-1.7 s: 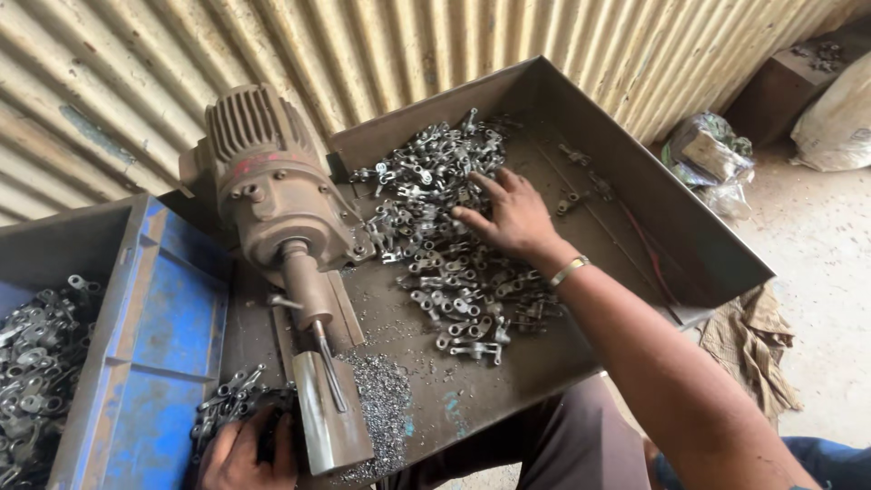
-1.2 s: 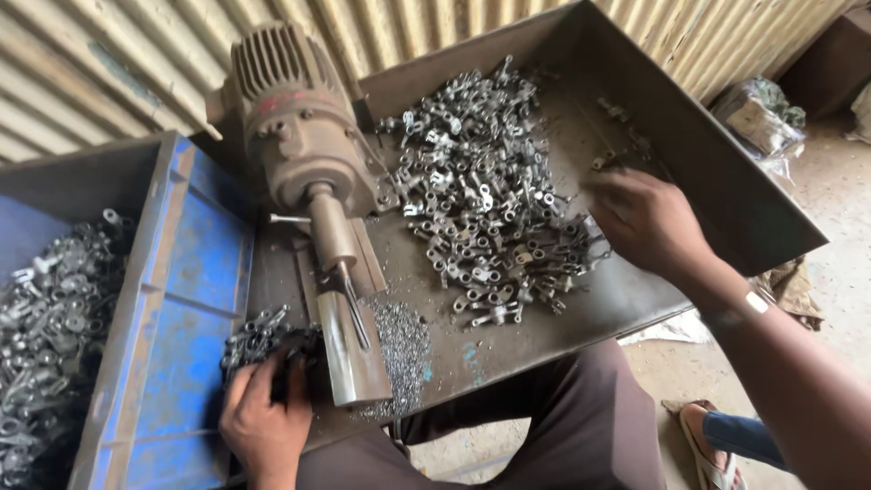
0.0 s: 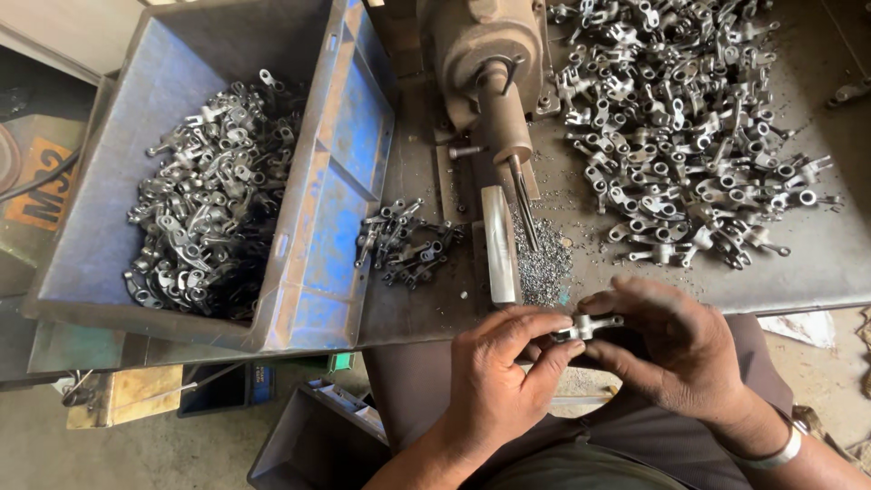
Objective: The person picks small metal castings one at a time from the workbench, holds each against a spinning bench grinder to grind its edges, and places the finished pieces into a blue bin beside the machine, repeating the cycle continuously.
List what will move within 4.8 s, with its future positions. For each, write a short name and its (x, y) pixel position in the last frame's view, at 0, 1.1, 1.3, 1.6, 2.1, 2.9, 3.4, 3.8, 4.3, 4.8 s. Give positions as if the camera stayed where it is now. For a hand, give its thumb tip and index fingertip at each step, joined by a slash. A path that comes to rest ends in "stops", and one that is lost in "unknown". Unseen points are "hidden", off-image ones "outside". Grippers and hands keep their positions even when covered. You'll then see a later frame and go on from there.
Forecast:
small metal rocker arm casting: (585, 327) (536, 234) (537, 225) (531, 217) (496, 316) hidden hidden hidden hidden hidden
small metal rocker arm casting: hidden hidden hidden hidden (738, 232) (546, 248) (533, 215) (516, 298) (448, 341) hidden
small metal rocker arm casting: hidden hidden hidden hidden hidden hidden hidden hidden (656, 260) (549, 248)
left hand: (579, 343)/(565, 319) (519, 236)/(501, 220) (516, 223)/(504, 210) (519, 217)/(507, 203) (485, 325)/(480, 309) (528, 258)/(510, 238) (514, 210)/(502, 194) (493, 306)/(489, 293) (486, 348)/(483, 326) (527, 272)/(515, 249)
right hand: (601, 359)/(618, 285) (566, 195)/(545, 251) (565, 178)/(534, 230) (559, 167)/(531, 221) (698, 223)/(719, 199) (583, 224)/(572, 221) (565, 175)/(534, 201) (599, 265)/(584, 278) (628, 248)/(635, 215) (576, 253)/(588, 207)

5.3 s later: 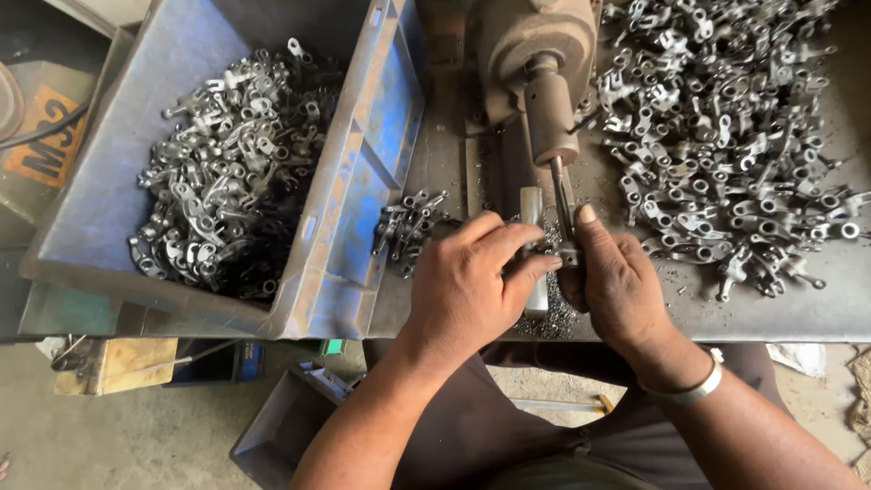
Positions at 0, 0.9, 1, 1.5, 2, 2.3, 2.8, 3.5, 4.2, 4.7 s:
small metal rocker arm casting: (563, 256) (565, 224) (565, 225) (411, 302) hidden hidden hidden hidden hidden hidden
small metal rocker arm casting: hidden hidden hidden (749, 274) (577, 260) (572, 252) (561, 231) (450, 303) hidden hidden
small metal rocker arm casting: hidden hidden hidden hidden hidden hidden hidden (768, 268) (641, 288) (568, 267)
left hand: (559, 258)/(537, 233) (560, 218)/(548, 201) (560, 227)/(550, 209) (387, 300)/(399, 282) (563, 294)/(544, 248) (563, 270)/(546, 243) (550, 234)/(535, 209) (427, 307)/(437, 288) (554, 350)/(543, 311) (560, 289)/(546, 255)
right hand: (590, 215)/(569, 275) (594, 150)/(561, 221) (592, 168)/(555, 230) (725, 277)/(771, 250) (614, 259)/(620, 209) (612, 243)/(601, 229) (586, 185)/(549, 234) (758, 278)/(776, 255) (642, 311)/(653, 225) (583, 247)/(598, 196)

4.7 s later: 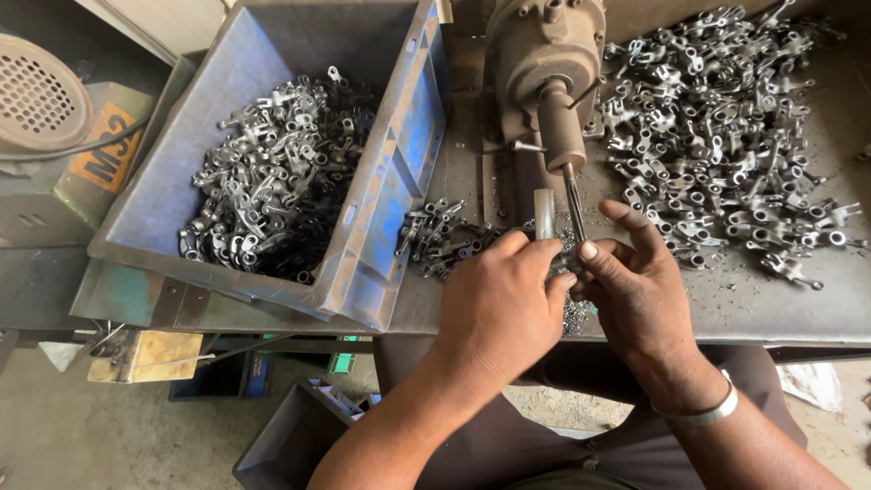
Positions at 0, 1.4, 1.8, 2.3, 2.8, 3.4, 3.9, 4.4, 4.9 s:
small metal rocker arm casting: (577, 265) (569, 229) (569, 224) (487, 291) (489, 305) hidden hidden hidden hidden
small metal rocker arm casting: hidden hidden hidden (805, 281) (618, 312) (549, 346) (555, 329) (579, 258) (574, 257)
left hand: (570, 281)/(557, 251) (564, 230)/(553, 208) (562, 228)/(557, 207) (463, 285)/(479, 269) (510, 317)/(509, 291) (529, 350)/(516, 336) (531, 346)/(518, 327) (574, 277)/(556, 248) (569, 266)/(552, 239)
right hand: (591, 249)/(604, 207) (598, 186)/(559, 235) (591, 184)/(563, 231) (794, 291)/(825, 255) (635, 331)/(660, 293) (568, 363)/(590, 334) (587, 329)/(590, 287) (610, 243)/(608, 229) (605, 223)/(584, 275)

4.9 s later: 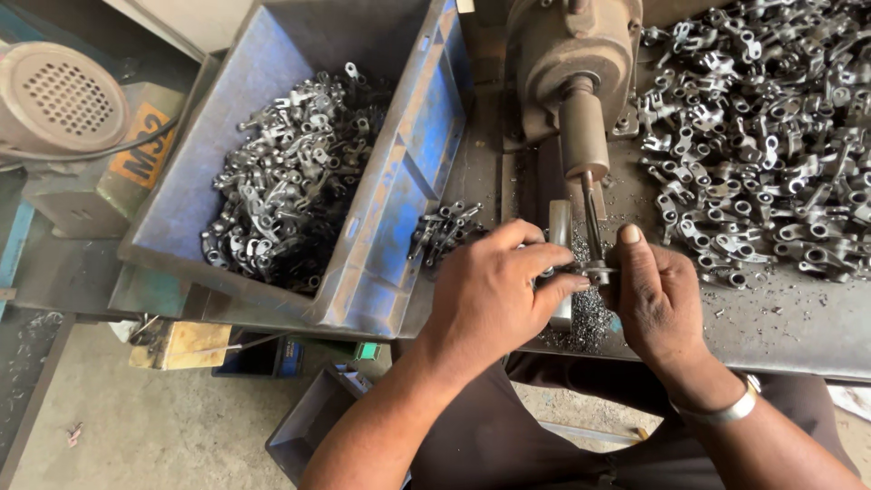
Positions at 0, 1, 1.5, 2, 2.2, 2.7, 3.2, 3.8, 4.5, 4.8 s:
small metal rocker arm casting: (595, 272) (491, 277) hidden hidden hidden hidden hidden hidden hidden hidden
small metal rocker arm casting: hidden (733, 302) (718, 283) (593, 278) (596, 280) (602, 263) (572, 319) (504, 313) hidden hidden
small metal rocker arm casting: hidden hidden hidden hidden hidden hidden hidden (635, 296) (600, 269) (596, 239)
left hand: (586, 285)/(569, 255) (473, 284)/(458, 270) (348, 139)/(310, 110) (585, 308)/(570, 272) (579, 293)/(573, 270) (583, 267)/(569, 226) (553, 327)/(550, 307) (476, 310)/(486, 283) (585, 272)/(568, 244) (587, 242)/(565, 219)
right hand: (633, 234)/(608, 288) (710, 290)/(725, 264) (714, 301)/(725, 263) (615, 282)/(623, 250) (618, 294)/(626, 267) (636, 217)/(603, 274) (636, 291)/(630, 307) (644, 301)/(661, 303) (653, 238)/(613, 273) (626, 199)/(599, 249)

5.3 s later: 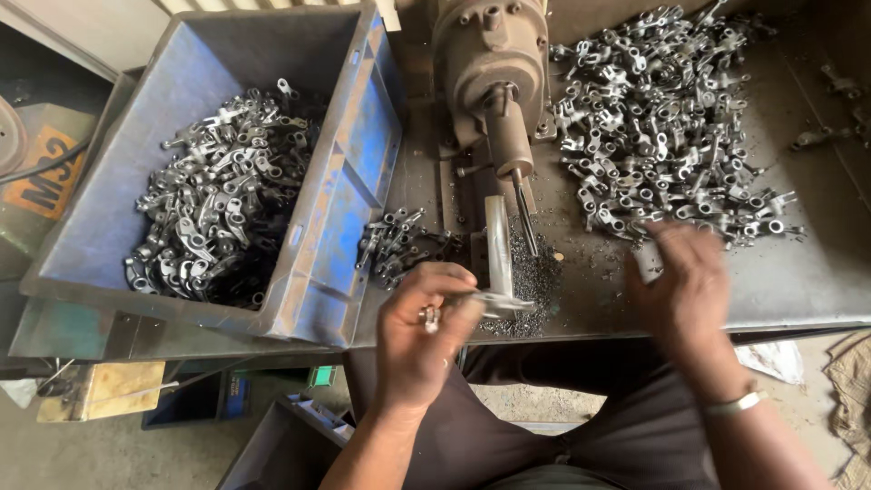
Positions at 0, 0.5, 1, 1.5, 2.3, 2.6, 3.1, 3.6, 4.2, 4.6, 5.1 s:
small metal rocker arm casting: hidden (525, 271) (531, 259) (528, 230) (503, 354) (498, 361) (474, 376) hidden hidden hidden hidden
small metal rocker arm casting: hidden hidden hidden hidden (677, 275) (704, 245) (568, 286) (530, 249) (531, 247) (524, 223) (517, 326)
left hand: (477, 301)/(471, 290) (518, 291)/(509, 249) (522, 260)/(501, 240) (519, 237)/(505, 217) (516, 374)/(526, 348) (502, 381)/(509, 353) (520, 385)/(501, 371) (511, 261)/(501, 235) (513, 252)/(500, 233) (509, 229)/(509, 208) (499, 365)/(505, 333)
right hand: (629, 250)/(644, 228) (561, 281)/(565, 228) (551, 222)/(537, 273) (556, 188)/(531, 236) (641, 252)/(651, 255) (684, 234)/(699, 228) (570, 307)/(601, 255) (533, 267)/(571, 225) (557, 209)/(542, 261) (547, 182)/(528, 237) (531, 297)/(547, 340)

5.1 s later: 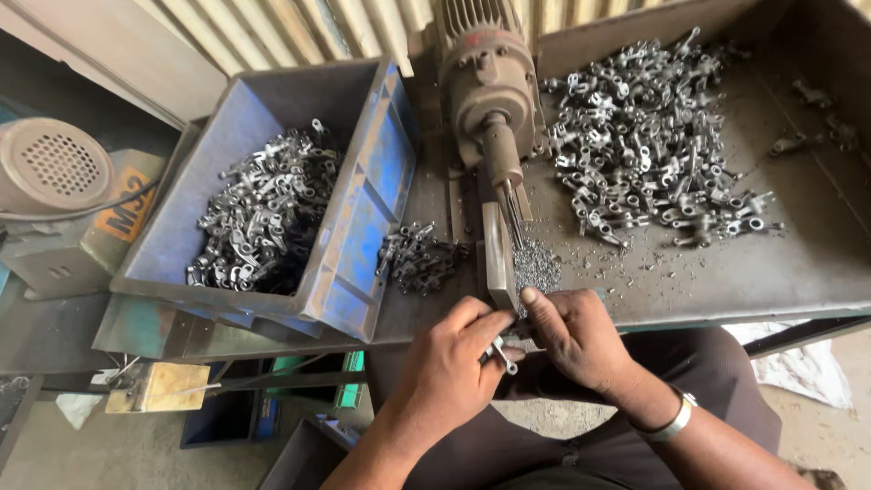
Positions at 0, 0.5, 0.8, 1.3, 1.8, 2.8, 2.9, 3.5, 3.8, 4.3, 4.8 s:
small metal rocker arm casting: (519, 324) (482, 342) (482, 346) (476, 359) hidden hidden hidden hidden hidden hidden hidden
small metal rocker arm casting: hidden hidden (625, 241) (568, 294) (541, 331) (523, 256) (522, 253) (532, 254) (528, 234) (527, 249) (480, 308)
left hand: (500, 356)/(504, 327) (483, 362)/(496, 347) (480, 361)/(492, 330) (502, 372)/(499, 357) (529, 346)/(520, 319) (508, 278)/(487, 250) (509, 269)/(490, 245) (518, 253)/(500, 238) (517, 237)/(498, 222) (516, 244)/(502, 233) (458, 320)/(462, 334)
right hand: (532, 299)/(550, 341) (613, 241)/(623, 226) (606, 241)/(618, 224) (577, 299)/(595, 292) (562, 348)/(575, 346) (542, 260)/(551, 238) (544, 248)/(551, 232) (557, 219)/(545, 266) (548, 200)/(531, 240) (545, 220)/(538, 267) (613, 237)/(618, 206)

